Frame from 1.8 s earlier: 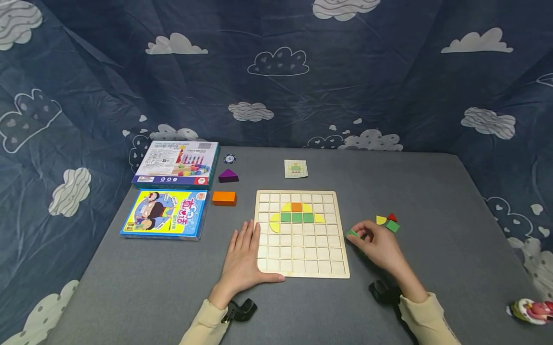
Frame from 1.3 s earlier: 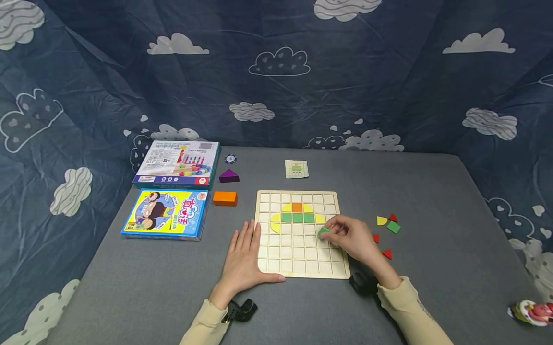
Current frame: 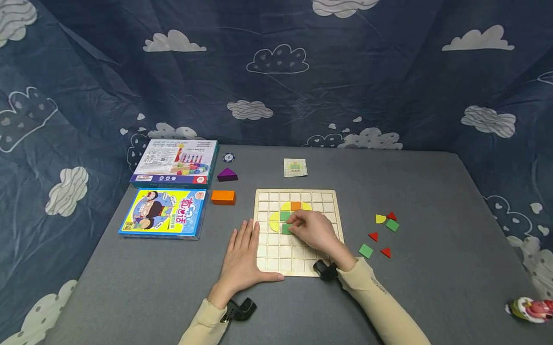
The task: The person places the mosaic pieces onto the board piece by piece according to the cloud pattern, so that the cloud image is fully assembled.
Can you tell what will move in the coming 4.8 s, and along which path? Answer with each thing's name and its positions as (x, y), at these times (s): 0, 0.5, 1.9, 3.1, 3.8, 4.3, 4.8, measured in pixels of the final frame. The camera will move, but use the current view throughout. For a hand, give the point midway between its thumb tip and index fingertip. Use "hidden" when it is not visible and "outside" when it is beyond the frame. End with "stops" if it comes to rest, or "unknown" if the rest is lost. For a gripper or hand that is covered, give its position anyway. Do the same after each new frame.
green square tile: (365, 250) (365, 250) (365, 250) (366, 249) (365, 248) (360, 244) (333, 235)
right hand: (296, 226) (295, 224) (303, 225) (368, 246) (367, 248) (363, 242) (340, 235)

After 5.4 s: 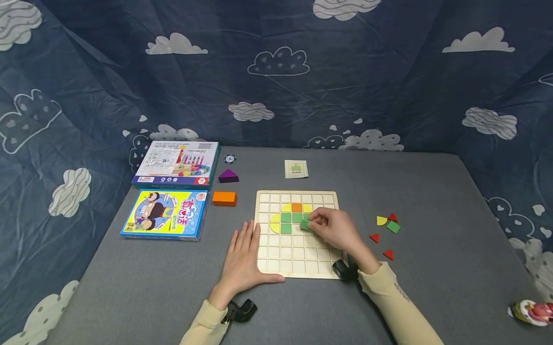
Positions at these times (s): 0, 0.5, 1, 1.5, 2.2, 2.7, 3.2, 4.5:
right hand: (316, 223) (307, 227) (307, 227) (308, 228) (308, 231) (330, 226) (378, 217) (400, 230)

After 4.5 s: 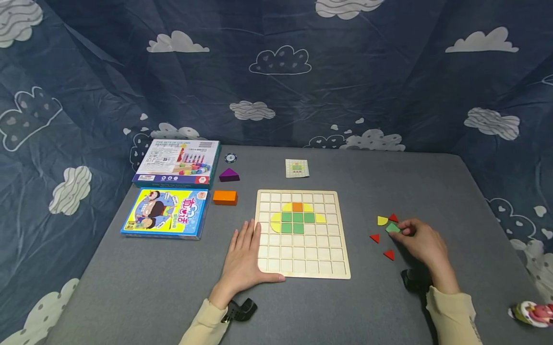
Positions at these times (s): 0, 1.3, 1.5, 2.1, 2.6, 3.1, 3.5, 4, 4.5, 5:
green square tile: (392, 229) (341, 228) (329, 229) (317, 230) (310, 229) stops
right hand: (401, 231) (349, 226) (338, 228) (327, 228) (320, 226) (319, 226) (319, 226) (321, 227) (331, 227) (367, 214)

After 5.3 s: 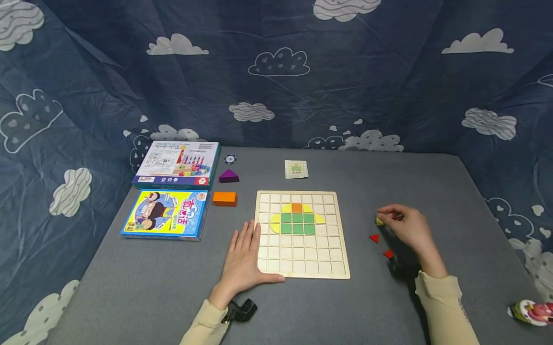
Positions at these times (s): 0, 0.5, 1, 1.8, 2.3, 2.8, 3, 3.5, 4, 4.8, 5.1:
yellow quarter-circle tile: (379, 221) (381, 220) (380, 222) (375, 221) (350, 223) (328, 228) (325, 229) (322, 230) stops
right hand: (384, 213) (387, 219) (385, 222) (381, 219) (356, 220) (337, 226) (334, 227) stops

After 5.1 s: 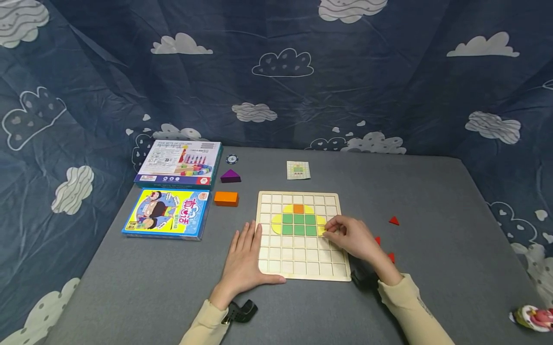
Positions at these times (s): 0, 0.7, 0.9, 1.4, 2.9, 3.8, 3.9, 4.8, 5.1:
red triangle tile: (378, 240) (378, 240) (378, 240) (376, 240) (365, 237) (301, 239) (296, 239) (287, 243) (286, 243)
right hand: (332, 231) (374, 232) (380, 233) (385, 238) (372, 235) (310, 240) (306, 240) (296, 242) (295, 240)

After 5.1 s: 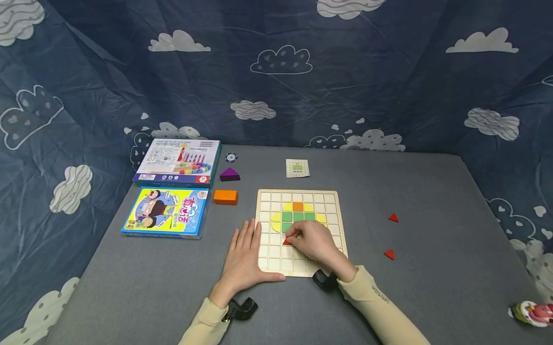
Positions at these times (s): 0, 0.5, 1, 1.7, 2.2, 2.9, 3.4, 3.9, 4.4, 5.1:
red triangle tile: (390, 254) (390, 254) (390, 254) (390, 254) (390, 253) (390, 253) (388, 255) (389, 256) (388, 256) (363, 248)
right hand: (294, 238) (294, 238) (295, 239) (317, 235) (372, 233) (391, 248) (394, 254) (396, 257) (393, 257) (371, 249)

